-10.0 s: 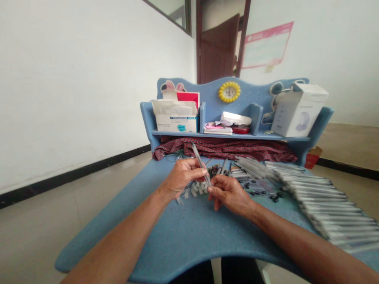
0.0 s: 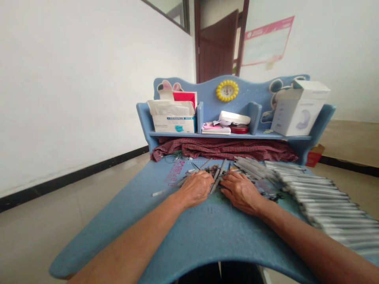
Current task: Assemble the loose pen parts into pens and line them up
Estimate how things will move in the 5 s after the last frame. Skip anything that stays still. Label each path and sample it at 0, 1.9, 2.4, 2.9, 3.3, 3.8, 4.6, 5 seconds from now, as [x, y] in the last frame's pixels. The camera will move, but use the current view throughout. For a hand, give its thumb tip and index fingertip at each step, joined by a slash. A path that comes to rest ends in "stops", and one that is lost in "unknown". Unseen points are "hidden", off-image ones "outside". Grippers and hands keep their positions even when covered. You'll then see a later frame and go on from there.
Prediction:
left hand: [209, 185]/[214, 187] [215, 192]/[215, 192] [212, 189]/[211, 188] [212, 188]/[213, 185] [217, 185]/[218, 185] [216, 185]/[215, 186] [217, 180]/[217, 182] [216, 180]/[218, 181]
right hand: [222, 189]/[222, 189] [225, 192]/[226, 195] [225, 192]/[227, 196] [225, 192]/[226, 195] [225, 192]/[225, 195] [225, 192]/[227, 195] [228, 187]/[228, 192] [228, 184]/[227, 188]

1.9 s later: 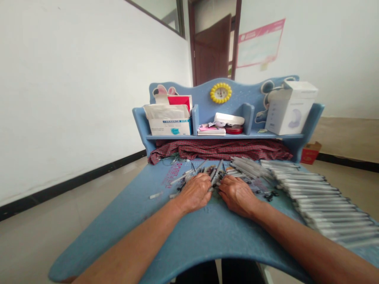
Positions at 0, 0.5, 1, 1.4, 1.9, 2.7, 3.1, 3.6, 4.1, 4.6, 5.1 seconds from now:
left hand: [211, 193]/[211, 193] [208, 190]/[208, 189] [208, 189]/[210, 186] [213, 186]/[215, 186] [212, 185]/[211, 186] [213, 181]/[213, 183] [211, 181]/[214, 182] [211, 182]/[211, 184] [211, 187]/[213, 186] [211, 190]/[213, 189] [213, 185]/[214, 186]
right hand: [221, 192]/[222, 196] [220, 192]/[223, 196] [221, 192]/[222, 196] [220, 192]/[221, 195] [221, 192]/[223, 195] [223, 187]/[224, 193] [223, 184]/[222, 188] [235, 174]/[232, 175] [243, 172]/[242, 174] [248, 170]/[248, 172] [247, 174]/[250, 174]

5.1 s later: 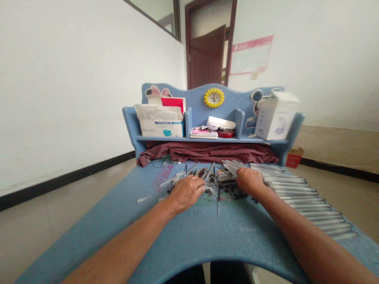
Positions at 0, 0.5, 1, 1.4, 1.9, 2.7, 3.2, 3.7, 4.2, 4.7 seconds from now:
translucent grey pen barrel: [233, 169] [228, 166] [227, 163] [226, 162] [219, 172] [199, 180] [193, 178] [187, 176] [191, 180] [211, 183]
thin black ink refill: [219, 200] [219, 200] [219, 200] [219, 200] [219, 200] [209, 192] [204, 187] [186, 201] [191, 201] hidden
clear pen cap: [206, 186] [206, 185] [205, 182] [206, 187] [203, 193] [199, 204] stops
left hand: [204, 189]/[205, 190] [204, 186]/[206, 188] [206, 181]/[206, 183] [205, 188]/[204, 192] [206, 195]/[207, 192] [204, 176]/[201, 182] [195, 170]/[195, 176] [190, 171]/[192, 176] [194, 173]/[195, 167] [212, 189]/[210, 194]
right hand: [238, 178]/[240, 177] [234, 174]/[235, 176] [218, 178]/[218, 179] [219, 176]/[221, 177] [214, 187]/[219, 190] [225, 202]/[223, 208] [218, 192]/[215, 195] [210, 218]/[199, 221] [209, 211]/[202, 214] [217, 181]/[215, 179]

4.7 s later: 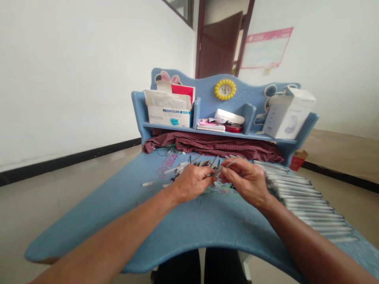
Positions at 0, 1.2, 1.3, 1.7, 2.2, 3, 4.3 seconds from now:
translucent grey pen barrel: [217, 174] [205, 165] [205, 166] [215, 170] [217, 175] [217, 178] [217, 179]
small pen tip cone: hidden hidden hidden [228, 166] [226, 170] [225, 176] hidden
left hand: [216, 180]/[214, 184] [211, 166]/[212, 168] [211, 168]/[212, 172] [214, 180]/[217, 182] [216, 185]/[215, 191] [216, 186]/[214, 193] [212, 188]/[210, 193]
right hand: [223, 171]/[222, 169] [235, 187]/[233, 189] [234, 184]/[231, 186] [228, 170]/[231, 170] [226, 172]/[228, 172] [226, 177]/[226, 175] [221, 172]/[229, 189]

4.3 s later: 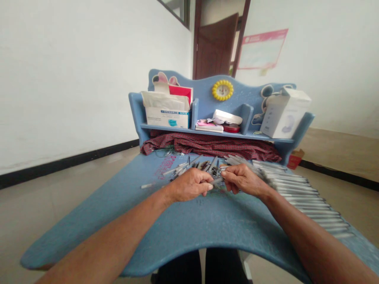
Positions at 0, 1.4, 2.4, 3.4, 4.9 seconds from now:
translucent grey pen barrel: [217, 180] [215, 179] [214, 181] [199, 169] [199, 174]
left hand: [212, 189]/[210, 194] [212, 187]/[211, 191] [210, 187]/[210, 186] [204, 166]/[203, 168] [206, 169]/[204, 172]
right hand: [221, 173]/[229, 189] [222, 169]/[228, 183] [218, 173]/[227, 186] [219, 181]/[217, 185] [210, 189]/[209, 187]

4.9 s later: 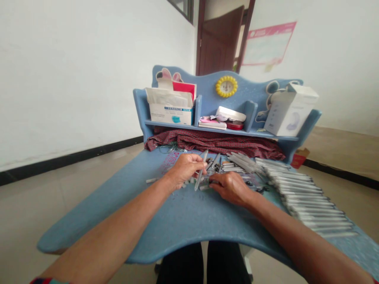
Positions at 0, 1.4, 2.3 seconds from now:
translucent grey pen barrel: [201, 170] [197, 159] [206, 163]
clear pen cap: [205, 188] [206, 180] [207, 180]
left hand: [209, 165]/[206, 168] [198, 149]/[195, 151] [212, 164]/[208, 163]
right hand: [212, 184]/[211, 183] [205, 186]/[207, 180] [206, 188]/[210, 188]

